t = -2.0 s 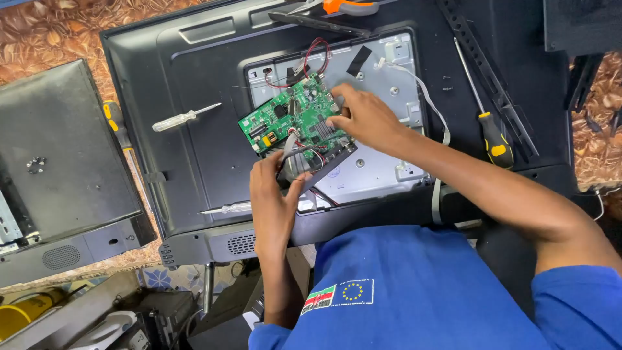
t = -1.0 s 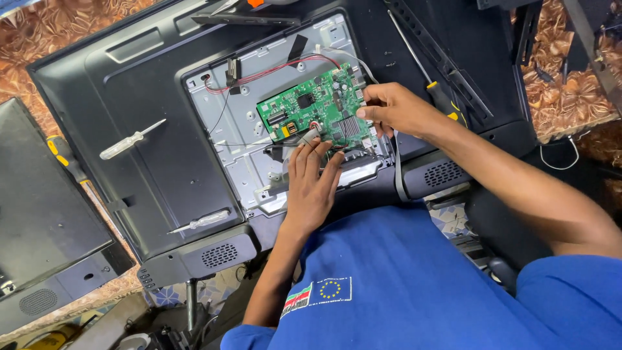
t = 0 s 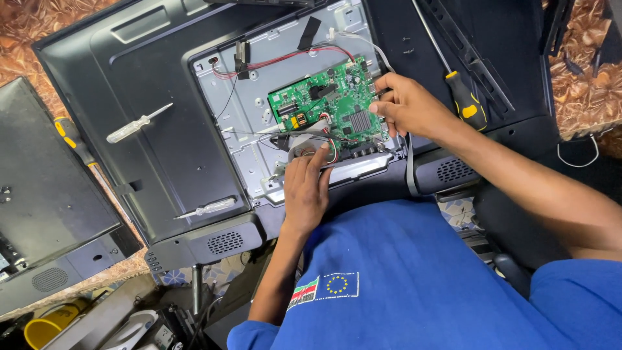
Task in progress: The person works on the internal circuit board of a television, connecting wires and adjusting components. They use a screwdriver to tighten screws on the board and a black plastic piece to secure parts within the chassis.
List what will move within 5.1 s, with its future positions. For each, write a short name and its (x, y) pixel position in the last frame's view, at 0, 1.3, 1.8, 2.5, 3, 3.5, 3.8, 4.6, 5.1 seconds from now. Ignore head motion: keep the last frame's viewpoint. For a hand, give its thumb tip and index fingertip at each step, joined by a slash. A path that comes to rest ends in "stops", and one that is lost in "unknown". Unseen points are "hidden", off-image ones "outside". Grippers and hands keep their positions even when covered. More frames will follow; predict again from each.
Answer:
green circuit board: (328, 108) (325, 107) (324, 104) (324, 96) (321, 97) (317, 102) stops
black plastic port cover strip: (340, 162) (341, 157) (341, 153) (326, 157) stops
left hand: (330, 167)/(325, 145) (331, 161)/(333, 150) (328, 158)/(332, 148) (275, 107)/(259, 98) (275, 108)/(263, 94) (282, 118)/(282, 116) (309, 131)/(278, 119) (300, 140)/(283, 131) (297, 139)/(284, 131)

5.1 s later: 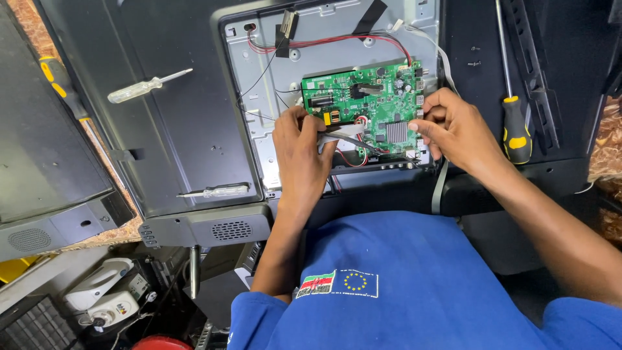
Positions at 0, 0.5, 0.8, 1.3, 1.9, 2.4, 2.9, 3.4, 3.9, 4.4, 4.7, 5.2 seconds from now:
green circuit board: (363, 109) (354, 116) (313, 125) (282, 114) (274, 109) stops
left hand: (332, 140)/(323, 132) (320, 144)/(312, 136) (291, 160)/(272, 150) (267, 156)/(250, 160) (269, 151)/(252, 163) (271, 155)/(251, 166) stops
right hand: (415, 125)/(422, 114) (409, 128)/(416, 117) (372, 128)/(371, 117) (361, 160)/(367, 146) (374, 152)/(368, 152) (374, 154)/(368, 150) (373, 152)/(369, 151) (354, 162)/(359, 148) (356, 157)/(364, 144) (364, 162)/(362, 157) (355, 156)/(365, 145) (368, 158)/(362, 151)

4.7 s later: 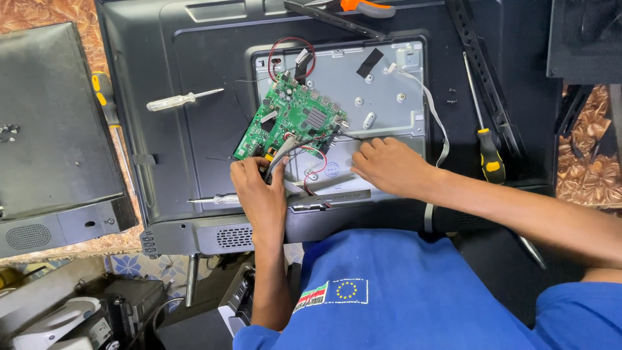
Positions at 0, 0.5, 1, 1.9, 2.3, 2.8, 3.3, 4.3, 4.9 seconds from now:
black plastic port cover strip: (327, 198) (327, 198) (327, 198) (327, 198) (327, 198) (327, 198) (327, 198) (340, 211) (369, 191)
left hand: (286, 160)/(266, 168) (287, 160)/(267, 169) (288, 161)/(266, 169) (288, 161)/(268, 170) (289, 163)/(267, 170) (288, 164)/(267, 170) (289, 162)/(267, 170) (301, 160)/(256, 139) (291, 151)/(266, 111)
right hand: (357, 169)/(366, 161) (368, 171)/(363, 164) (373, 103)/(369, 103) (370, 105)/(370, 101) (356, 104)/(370, 97) (365, 103)/(365, 97) (365, 103)/(366, 102) (363, 224)/(356, 198) (433, 178)/(417, 178)

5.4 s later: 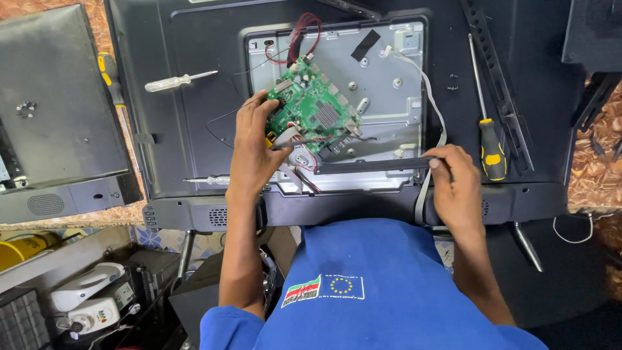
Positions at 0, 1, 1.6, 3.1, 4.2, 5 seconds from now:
green circuit board: (306, 109) (345, 113) stops
black plastic port cover strip: (375, 165) (365, 169) (369, 171) (355, 168) (362, 170) (352, 170)
left hand: (289, 143)/(278, 102) (320, 137)/(317, 124) (325, 138)/(322, 120) (350, 90)/(330, 86) (347, 74)/(326, 90) (348, 78)/(330, 86)
right hand: (439, 156)/(422, 155) (410, 166)/(401, 165) (409, 173)/(401, 168) (404, 168)/(398, 161) (394, 172)/(393, 168) (394, 173)/(406, 169)

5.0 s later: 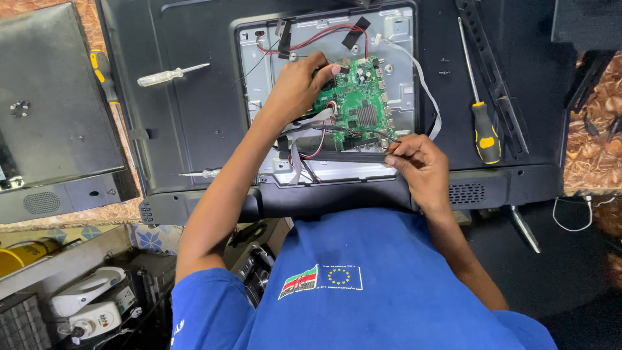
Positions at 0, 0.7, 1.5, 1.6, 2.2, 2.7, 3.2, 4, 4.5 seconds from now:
black plastic port cover strip: (345, 157) (343, 156) (343, 156) (343, 156) (345, 155) (348, 155) (352, 151) (360, 149) (407, 157)
left hand: (338, 66)/(321, 76) (339, 67)/(324, 76) (339, 68)/(322, 80) (339, 68)/(323, 80) (338, 66)/(321, 80) (337, 64)/(318, 79) (345, 66)/(324, 76) (324, 93)/(313, 82) (293, 153)/(289, 123)
right hand: (386, 159)/(398, 155) (386, 155)/(396, 153) (387, 151)/(390, 145) (388, 152)/(390, 145) (392, 151)/(396, 149) (391, 150)/(394, 147) (397, 145)/(410, 140) (395, 144)/(398, 142) (463, 133)/(460, 121)

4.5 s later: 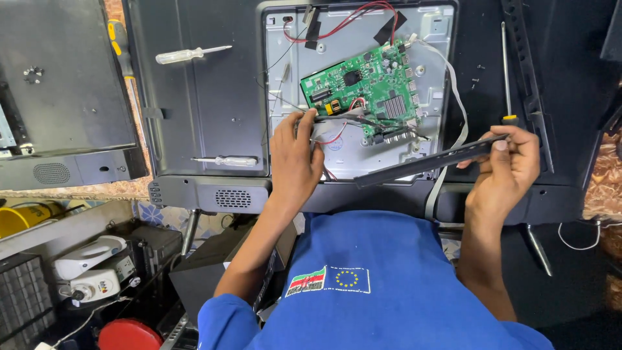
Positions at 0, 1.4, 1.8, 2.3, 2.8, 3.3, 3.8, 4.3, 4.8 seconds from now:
green circuit board: (362, 93) (362, 87) (365, 95) (366, 107) (373, 101) stops
black plastic port cover strip: (432, 161) (423, 126) (435, 148) (369, 173) (349, 216) (348, 211) (375, 161) stops
left hand: (314, 145)/(313, 113) (369, 78)/(342, 62) (370, 68)/(354, 64) (372, 76)/(364, 68) (375, 69)/(358, 76) (374, 68)/(355, 76) (375, 73)/(363, 76) stops
right hand: (497, 143)/(497, 130) (474, 139)/(488, 129) (486, 151)/(497, 139) (428, 163)/(432, 160) (395, 187)/(393, 184) (402, 181)/(399, 177) (440, 148)/(451, 144) (443, 148)/(455, 145) (433, 148)/(452, 146)

